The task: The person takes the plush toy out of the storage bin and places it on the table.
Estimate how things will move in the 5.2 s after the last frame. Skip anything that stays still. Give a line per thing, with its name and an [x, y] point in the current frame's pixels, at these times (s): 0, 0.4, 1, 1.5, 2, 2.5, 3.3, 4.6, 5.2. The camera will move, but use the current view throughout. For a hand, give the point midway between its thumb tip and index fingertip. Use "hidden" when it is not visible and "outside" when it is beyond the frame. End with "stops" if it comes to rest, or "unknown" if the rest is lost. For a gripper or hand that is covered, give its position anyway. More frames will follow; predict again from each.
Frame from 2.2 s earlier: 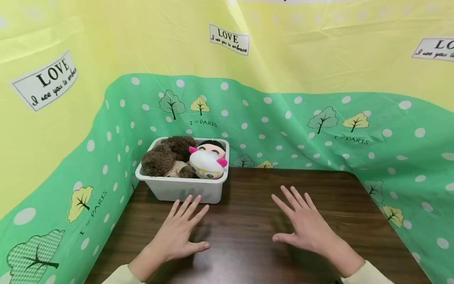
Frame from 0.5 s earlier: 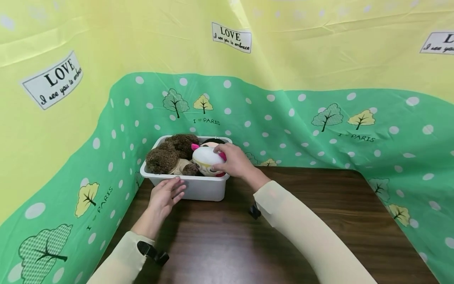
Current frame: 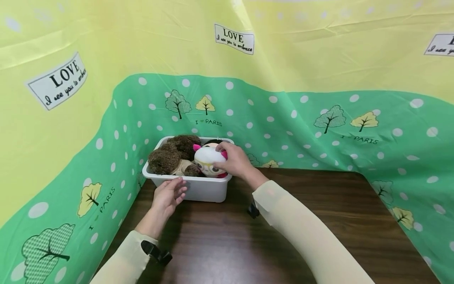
white and pink plush with yellow glasses: [210, 162] [211, 159] [221, 140] [253, 141] [253, 158] [256, 158] [259, 156] stops
black-haired boy plush doll: [214, 144] [214, 144] [214, 144] [214, 144] [214, 144] [214, 144] [214, 144] [212, 156] [213, 156]
right hand: [221, 158] [223, 150] [241, 125] [273, 128] [274, 148] [277, 147] [281, 142] [221, 144] [221, 145]

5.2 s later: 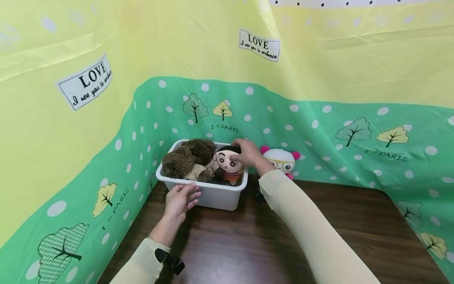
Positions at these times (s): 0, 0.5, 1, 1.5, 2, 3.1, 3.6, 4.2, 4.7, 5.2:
black-haired boy plush doll: [230, 163] [230, 162] [233, 152] [248, 145] [279, 149] [326, 176] [322, 180] [320, 176] stops
right hand: [237, 151] [237, 150] [244, 138] [261, 128] [295, 131] [339, 162] [337, 166] [337, 163] [337, 163] [322, 155]

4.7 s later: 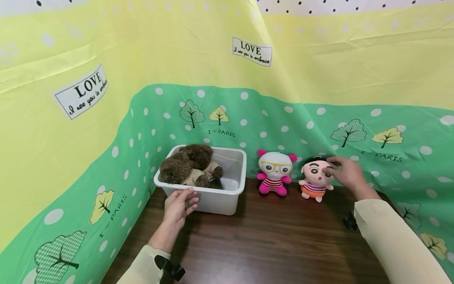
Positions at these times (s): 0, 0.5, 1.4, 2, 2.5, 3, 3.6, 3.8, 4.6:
right hand: [333, 165] [317, 157] [231, 153] [190, 162] [185, 164] [183, 164] [186, 161] [187, 159] [191, 147]

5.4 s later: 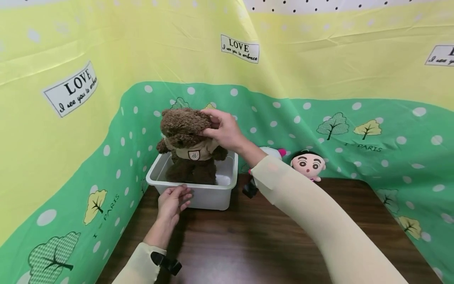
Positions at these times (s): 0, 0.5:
brown teddy bear in beige shirt: [191, 148] [217, 139]
right hand: [206, 122] [241, 104]

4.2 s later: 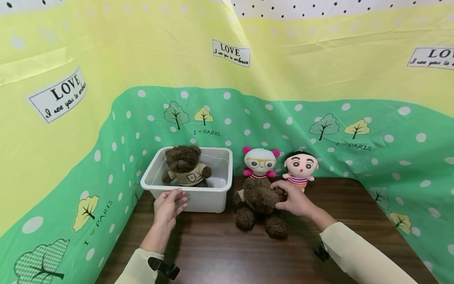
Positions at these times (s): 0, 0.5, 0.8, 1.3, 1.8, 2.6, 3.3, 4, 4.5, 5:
brown teddy bear in beige shirt: [261, 205] [261, 198] [259, 194] [258, 192] stops
right hand: [279, 197] [276, 177] [277, 171] [278, 167] [264, 152] [208, 146] [191, 152] [192, 158] [190, 159] [189, 154]

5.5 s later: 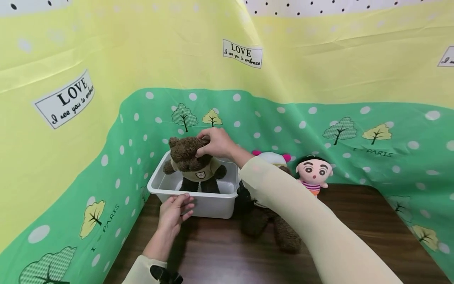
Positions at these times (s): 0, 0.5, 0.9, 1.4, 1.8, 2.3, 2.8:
brown teddy bear in beige shirt: [194, 166] [211, 149] [252, 148] [302, 169] [332, 190] [334, 205] [325, 212]
right hand: [202, 146] [229, 122] [274, 117] [335, 135] [364, 160] [366, 183] [352, 198]

